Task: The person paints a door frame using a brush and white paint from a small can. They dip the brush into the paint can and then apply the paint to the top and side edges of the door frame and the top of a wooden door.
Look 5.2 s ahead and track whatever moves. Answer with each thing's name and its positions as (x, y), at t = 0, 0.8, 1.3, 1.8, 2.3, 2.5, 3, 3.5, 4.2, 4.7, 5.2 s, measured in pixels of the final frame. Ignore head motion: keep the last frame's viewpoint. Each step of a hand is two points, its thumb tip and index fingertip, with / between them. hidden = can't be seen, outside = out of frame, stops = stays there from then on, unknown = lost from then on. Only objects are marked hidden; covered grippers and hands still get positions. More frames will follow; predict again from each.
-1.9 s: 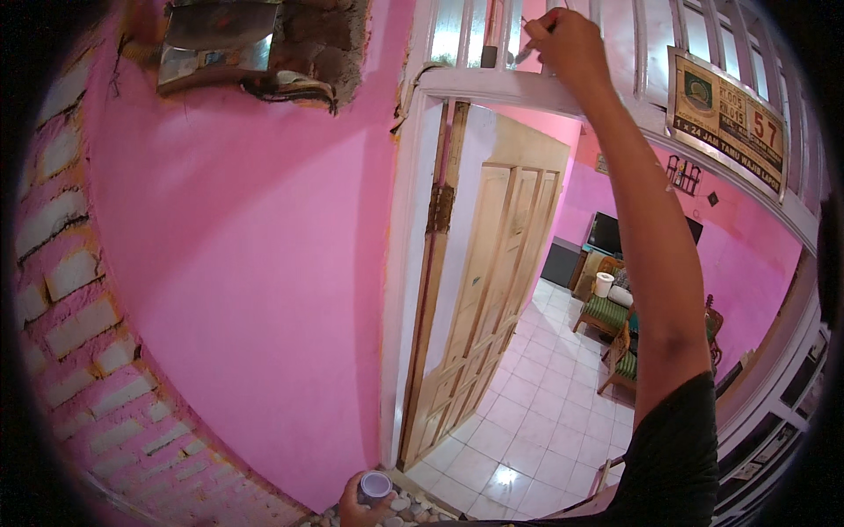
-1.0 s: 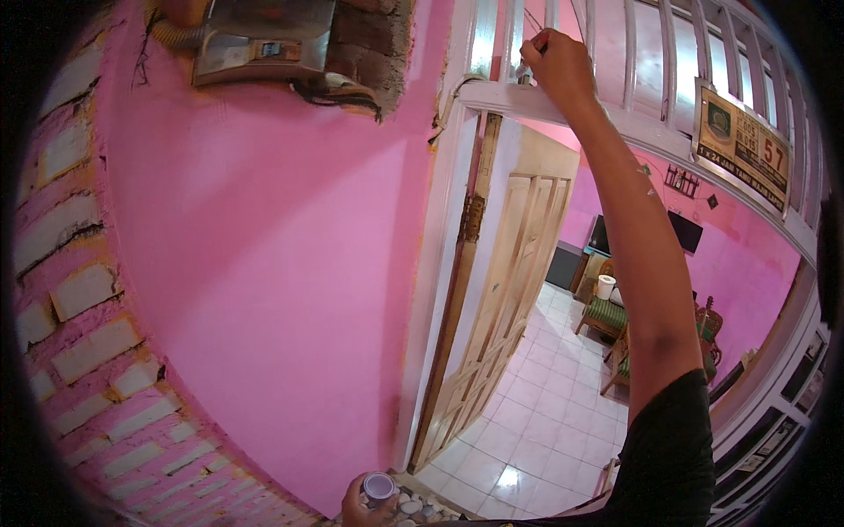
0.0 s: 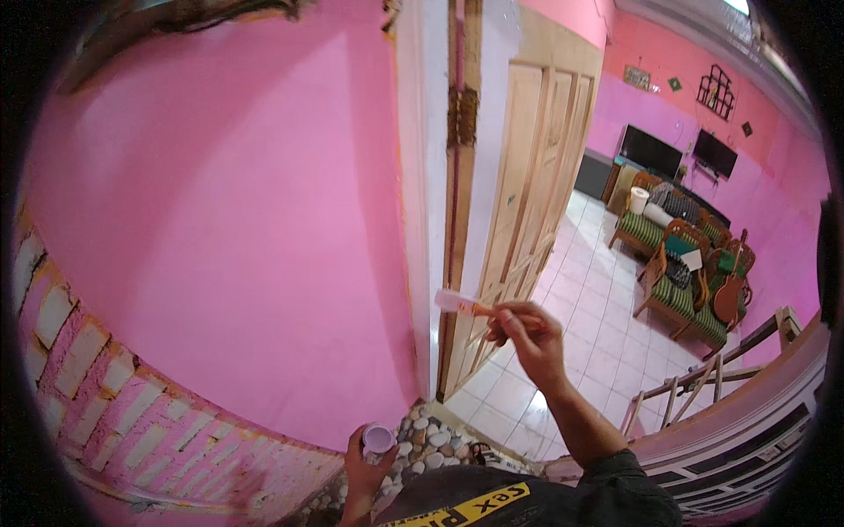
wooden-handled paintbrush: (485, 311) (541, 335) (525, 344) (496, 355) (473, 358) (481, 357) (486, 366) (486, 372) (489, 362) (490, 329) (495, 307)
small paint can: (377, 441) (469, 383) (484, 367) (475, 374) (459, 373) (462, 373) (469, 378) (467, 381) (466, 374) (470, 386) (475, 396)
left hand: (396, 447)/(367, 427) (484, 393)/(460, 369) (499, 376)/(478, 352) (489, 383)/(465, 360) (472, 382)/(452, 358) (473, 380)/(454, 358) (478, 386)/(464, 366) (476, 388)/(463, 371) (473, 380)/(462, 366) (477, 392)/(470, 377) (482, 403)/(476, 388)
right hand: (506, 315)/(499, 307) (558, 328)/(552, 330) (531, 341)/(532, 337) (495, 357)/(498, 351) (475, 361)/(475, 355) (481, 358)/(482, 353) (485, 367)/(486, 363) (491, 367)/(489, 369) (500, 356)/(497, 358) (499, 330)/(498, 329) (500, 307)/(502, 305)

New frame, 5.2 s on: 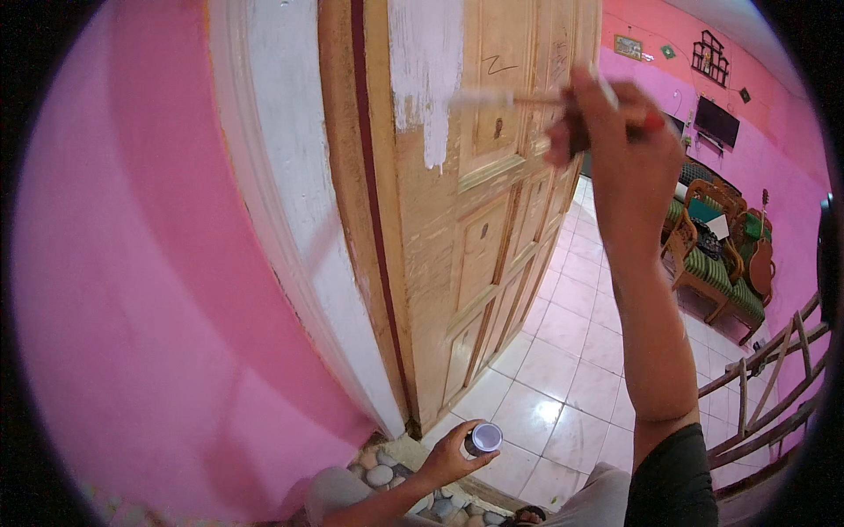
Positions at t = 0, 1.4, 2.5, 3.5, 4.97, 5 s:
wooden-handled paintbrush: (547, 100) (504, 134) (517, 41) (477, 149) (525, 49) (525, 57)
right hand: (570, 73)/(567, 102) (522, 102)/(519, 123) (548, 16)/(537, 46) (489, 120)/(490, 148) (537, 43)/(516, 56) (545, 50)/(523, 59)

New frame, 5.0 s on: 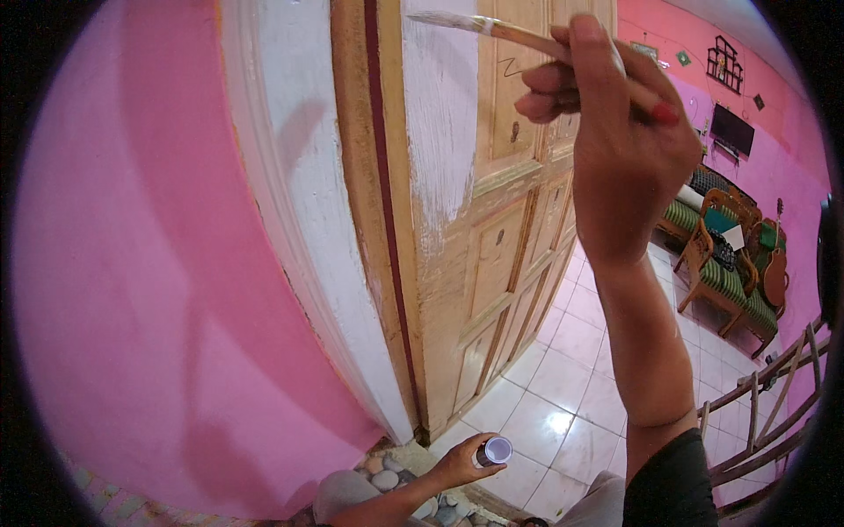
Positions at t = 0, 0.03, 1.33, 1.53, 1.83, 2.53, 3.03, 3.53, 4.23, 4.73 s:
wooden-handled paintbrush: (538, 43) (538, 52) (502, 234) (505, 277) (544, 20) (539, 409) (507, 432) (515, 430) (522, 420) (504, 347)
small paint can: (494, 452) (496, 452) (492, 451) (492, 453) (493, 450) (481, 446) (482, 439) (479, 437) (473, 428) (466, 427)
left hand: (505, 466)/(499, 435) (505, 466)/(498, 436) (501, 466)/(494, 434) (502, 467)/(496, 436) (504, 465)/(498, 433) (490, 462)/(482, 428) (492, 455)/(482, 420) (490, 453)/(480, 418) (486, 443)/(473, 409) (480, 442)/(464, 410)
right hand: (549, 36)/(530, 51) (558, 43)/(537, 54) (512, 231)/(513, 238) (519, 263)/(516, 275) (576, 10)/(556, 28) (551, 404)/(557, 402) (507, 434)/(515, 426) (520, 429)/(526, 423) (546, 409)/(540, 416) (528, 342)/(522, 345)

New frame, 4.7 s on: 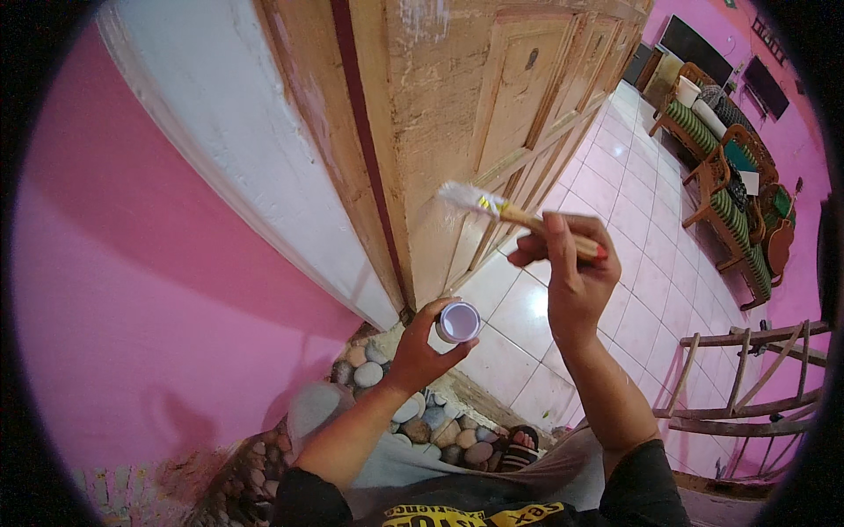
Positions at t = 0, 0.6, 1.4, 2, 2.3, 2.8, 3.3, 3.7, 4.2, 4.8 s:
wooden-handled paintbrush: (520, 219) (511, 205) (501, 250) (493, 175) (469, 270) (496, 115) (467, 212) (479, 245) (503, 152) (544, 131)
small paint can: (456, 323) (458, 334) (464, 338) (469, 342) (470, 342) stops
left hand: (473, 343)/(454, 300) (475, 352)/(461, 311) (480, 356)/(465, 315) (483, 361)/(472, 320) (482, 361)/(471, 322) (488, 364)/(476, 323) stops
right hand: (558, 216)/(546, 220) (529, 199)/(531, 212) (510, 253)/(514, 253) (513, 200)/(521, 199) (488, 281)/(492, 285) (542, 116)/(549, 131) (489, 239)/(498, 238) (492, 256)/(507, 254) (545, 184)/(547, 197) (586, 131)/(581, 153)

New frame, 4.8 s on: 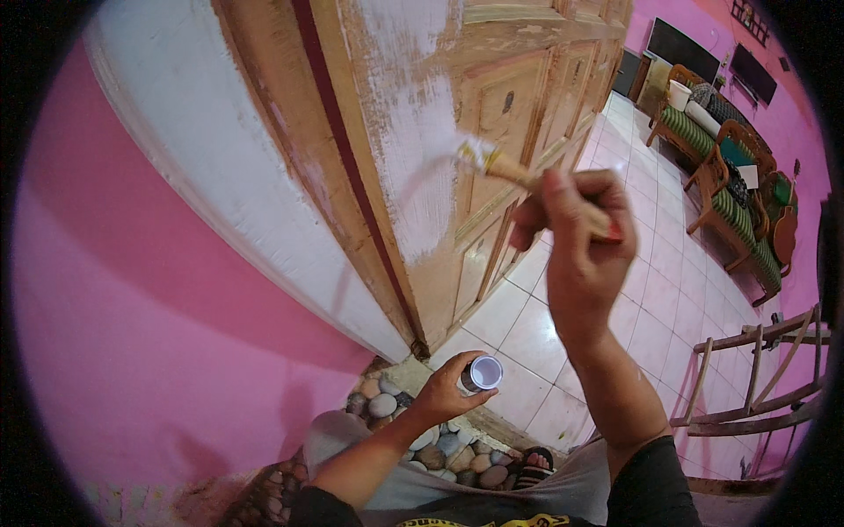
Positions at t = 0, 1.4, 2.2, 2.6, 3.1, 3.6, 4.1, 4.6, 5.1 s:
wooden-handled paintbrush: (520, 177) (501, 238) (570, 113) outside (556, 159) (526, 175) (520, 208) (559, 333) (503, 359)
left hand: (495, 393)/(485, 355) (494, 392)/(483, 353) (492, 391)/(482, 354) (493, 391)/(483, 354) (492, 392)/(481, 354) (495, 394)/(484, 356) (495, 392)/(482, 352) (486, 380)/(473, 342) (487, 381)/(475, 340)
right hand: (557, 172)/(555, 192) (510, 244)/(519, 237) (600, 119)/(597, 105) (650, 6)/outside (608, 172)/(581, 176) (571, 175)/(546, 185) (557, 204)/(537, 213) (579, 321)/(575, 319) (500, 361)/(508, 351)

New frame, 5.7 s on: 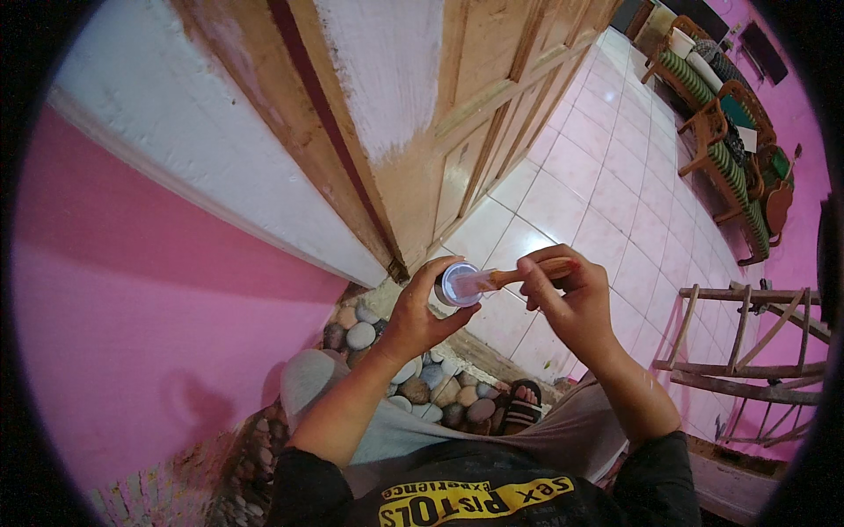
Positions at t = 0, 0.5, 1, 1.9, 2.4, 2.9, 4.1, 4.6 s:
wooden-handled paintbrush: (509, 277) (512, 276) (522, 271) hidden hidden (535, 98) hidden (488, 96)
right hand: (518, 273)/(520, 273) (532, 263)/(527, 267) (555, 256)/(545, 266) unknown

